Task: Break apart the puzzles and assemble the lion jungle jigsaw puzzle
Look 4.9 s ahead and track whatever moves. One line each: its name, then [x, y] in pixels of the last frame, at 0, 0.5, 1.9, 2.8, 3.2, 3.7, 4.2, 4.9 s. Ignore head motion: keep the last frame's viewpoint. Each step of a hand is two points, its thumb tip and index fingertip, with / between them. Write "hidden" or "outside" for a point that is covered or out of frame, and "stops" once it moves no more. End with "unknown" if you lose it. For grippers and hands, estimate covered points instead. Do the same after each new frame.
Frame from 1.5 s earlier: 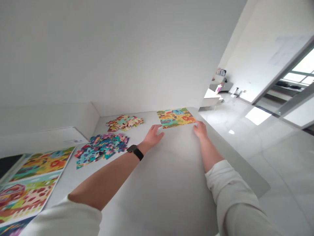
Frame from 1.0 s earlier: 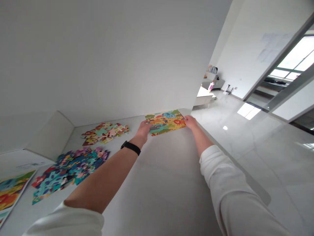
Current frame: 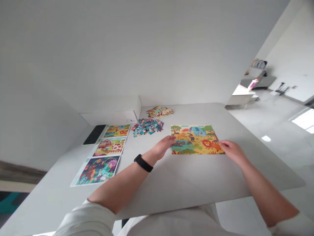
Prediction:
lion jungle jigsaw puzzle: [196, 140] [170, 157] [169, 155] [166, 151] [166, 151] [163, 149] [165, 150] [167, 151]
left hand: [177, 141]/[176, 139] [142, 160]/[146, 156] [156, 136]/[156, 135] [160, 127]/[157, 131] [158, 126]/[156, 130] [155, 121]/[154, 125] [154, 120]/[152, 127] [156, 122]/[156, 126]
right hand: [220, 144]/[217, 144] [201, 156]/[198, 155] [174, 132]/[175, 135] [171, 123]/[180, 130] [166, 132]/[162, 132] [161, 140]/[159, 136] [163, 136]/[163, 134] [163, 142]/[162, 141]

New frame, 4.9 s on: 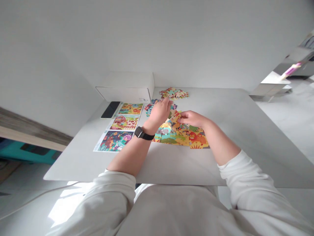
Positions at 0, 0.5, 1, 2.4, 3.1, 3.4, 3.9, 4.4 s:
lion jungle jigsaw puzzle: [180, 132] [180, 134] [187, 134] [181, 129] [180, 131] [179, 131] [179, 130] [176, 127]
left hand: [171, 102]/[170, 106] [172, 113]/[172, 115] [188, 134]/[188, 130] [196, 146]/[196, 139] [194, 142]/[196, 138] [194, 137]/[195, 131] [192, 148]/[194, 141] [189, 138]/[195, 137]
right hand: [176, 123]/[175, 122] [187, 120]/[188, 116] [202, 117]/[202, 118] [199, 131]/[199, 130] [198, 137]/[200, 138] [196, 128]/[197, 129] [202, 127]/[202, 126] [201, 126]/[201, 125]

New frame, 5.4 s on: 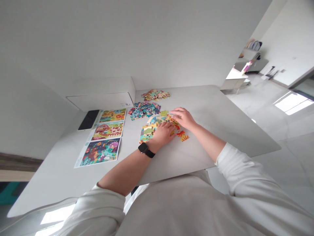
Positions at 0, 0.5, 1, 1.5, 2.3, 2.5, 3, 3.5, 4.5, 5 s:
lion jungle jigsaw puzzle: [163, 127] [163, 125] [160, 128] [162, 130] [162, 131] [162, 131] [165, 132] stops
left hand: [175, 134]/[175, 129] [155, 134]/[156, 125] [146, 140]/[147, 124] [145, 136]/[149, 125] [145, 143]/[147, 131] [143, 143]/[145, 135] [158, 134]/[158, 125] [172, 142]/[175, 137] [171, 135]/[173, 125] [166, 124]/[160, 115]
right hand: [173, 115]/[170, 114] [176, 128]/[172, 120] [173, 131]/[170, 118] [177, 137]/[171, 122] [178, 138]/[170, 121] [177, 138]/[171, 122] [174, 134]/[170, 120] [176, 120]/[174, 119] [172, 121]/[172, 121] [167, 118]/[169, 119]

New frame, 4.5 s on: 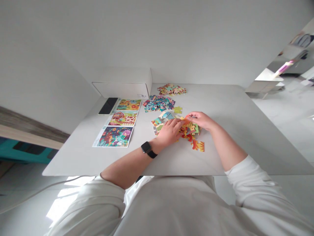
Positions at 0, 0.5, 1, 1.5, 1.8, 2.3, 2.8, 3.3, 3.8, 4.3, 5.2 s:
lion jungle jigsaw puzzle: [179, 128] [177, 128] [176, 128] [175, 128] [175, 127] [175, 127] [172, 126] [172, 128] [173, 127] [177, 128] [175, 130]
left hand: [181, 133]/[185, 123] [179, 121]/[174, 111] [167, 120]/[166, 111] [172, 128]/[171, 123] [172, 133]/[172, 126] [172, 135]/[176, 125] [163, 124]/[161, 113] [161, 136]/[167, 118] [165, 125]/[166, 112] [171, 124]/[171, 116] [175, 120]/[176, 112]
right hand: [185, 119]/[185, 119] [181, 115]/[182, 116] [187, 118]/[186, 116] [182, 137]/[178, 124] [189, 126]/[186, 121] [181, 136]/[176, 123] [187, 127]/[183, 116] [185, 127]/[180, 120] [190, 126]/[187, 120] [181, 111]/[181, 107] [186, 126]/[183, 123]

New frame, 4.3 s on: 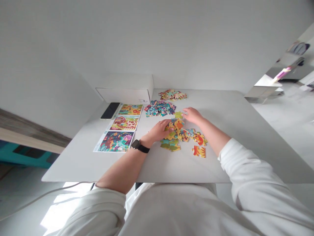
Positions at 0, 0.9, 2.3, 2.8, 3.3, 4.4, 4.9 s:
lion jungle jigsaw puzzle: [178, 133] [176, 135] [176, 137] [180, 137] [182, 137] [190, 126] [192, 113]
left hand: [172, 129]/[172, 121] [176, 125]/[177, 117] [160, 133]/[158, 125] [174, 144]/[171, 130] [171, 128]/[171, 124] [190, 137]/[190, 121] [192, 121]/[192, 109]
right hand: [182, 116]/[182, 112] [187, 131]/[184, 129] [190, 129]/[189, 122] [189, 131]/[187, 126] [200, 136]/[197, 128] [191, 136]/[191, 120] [193, 120]/[193, 108]

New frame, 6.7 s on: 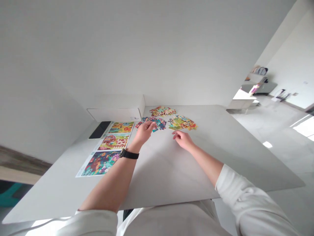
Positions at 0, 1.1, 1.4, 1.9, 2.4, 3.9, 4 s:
left hand: [155, 123]/[154, 128] [160, 143]/[165, 138] [162, 141]/[165, 135] [164, 142]/[167, 136] [165, 140]/[166, 135] [167, 136]/[167, 137] [168, 137]/[167, 140]
right hand: [176, 137]/[172, 135] [174, 141]/[170, 141] [182, 131]/[179, 129] [177, 129]/[175, 124] unknown

